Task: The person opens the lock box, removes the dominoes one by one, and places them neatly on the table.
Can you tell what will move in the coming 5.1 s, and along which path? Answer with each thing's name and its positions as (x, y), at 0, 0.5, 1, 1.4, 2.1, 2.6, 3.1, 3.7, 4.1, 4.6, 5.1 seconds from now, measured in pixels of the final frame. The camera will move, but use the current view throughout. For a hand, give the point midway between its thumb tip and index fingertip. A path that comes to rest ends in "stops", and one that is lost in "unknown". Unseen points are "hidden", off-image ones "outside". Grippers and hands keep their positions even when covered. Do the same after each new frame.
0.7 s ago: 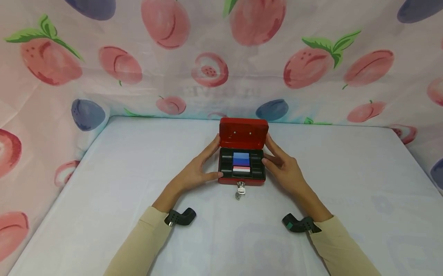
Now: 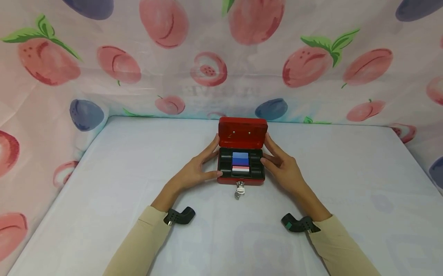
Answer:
dark blue domino: (240, 159) (240, 159) (240, 159) (240, 159) (240, 159) (241, 159) (241, 159) (240, 159) (241, 158) (247, 155) (271, 143)
right hand: (265, 148) (265, 148) (264, 147) (268, 145) (249, 154) (244, 158) (244, 159) (245, 159) (245, 158) (251, 153) (275, 141)

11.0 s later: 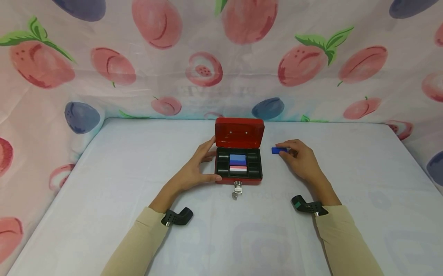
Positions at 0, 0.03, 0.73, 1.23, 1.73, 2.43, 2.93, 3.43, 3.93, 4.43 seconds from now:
right hand: (279, 150) (280, 150) (281, 139) (272, 140) (254, 148) (242, 157) (240, 161) stops

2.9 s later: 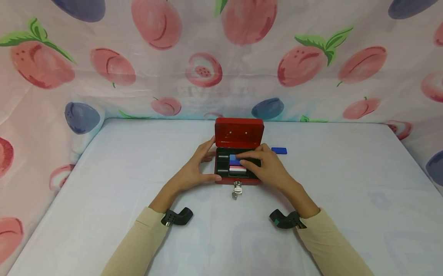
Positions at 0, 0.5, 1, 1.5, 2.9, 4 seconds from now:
dark blue domino: (237, 162) (236, 162) (236, 162) (236, 162) (238, 161) (267, 143)
right hand: (240, 161) (240, 162) (239, 162) (240, 162) (240, 157) (269, 141)

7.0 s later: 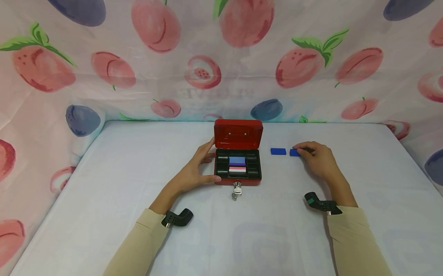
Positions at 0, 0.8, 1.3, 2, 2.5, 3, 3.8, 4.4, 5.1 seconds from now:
right hand: (297, 149) (297, 149) (296, 149) (299, 144) (299, 139) (289, 137) (267, 144) (248, 155) (240, 163)

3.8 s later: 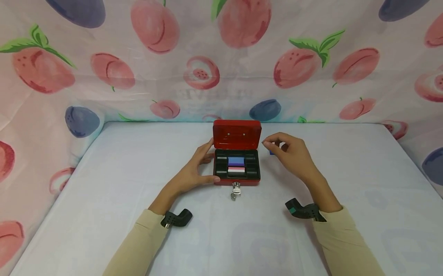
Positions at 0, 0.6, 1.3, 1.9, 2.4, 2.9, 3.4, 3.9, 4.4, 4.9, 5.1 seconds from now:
purple domino: (236, 165) (236, 165) (235, 165) (235, 165) (235, 164) (235, 164) (236, 163) (239, 160) (255, 153) (271, 149) (276, 148)
right hand: (266, 144) (247, 155) (239, 164) (238, 165) (238, 165) (238, 164) (238, 161) (243, 157) (257, 151) (274, 147) (279, 145)

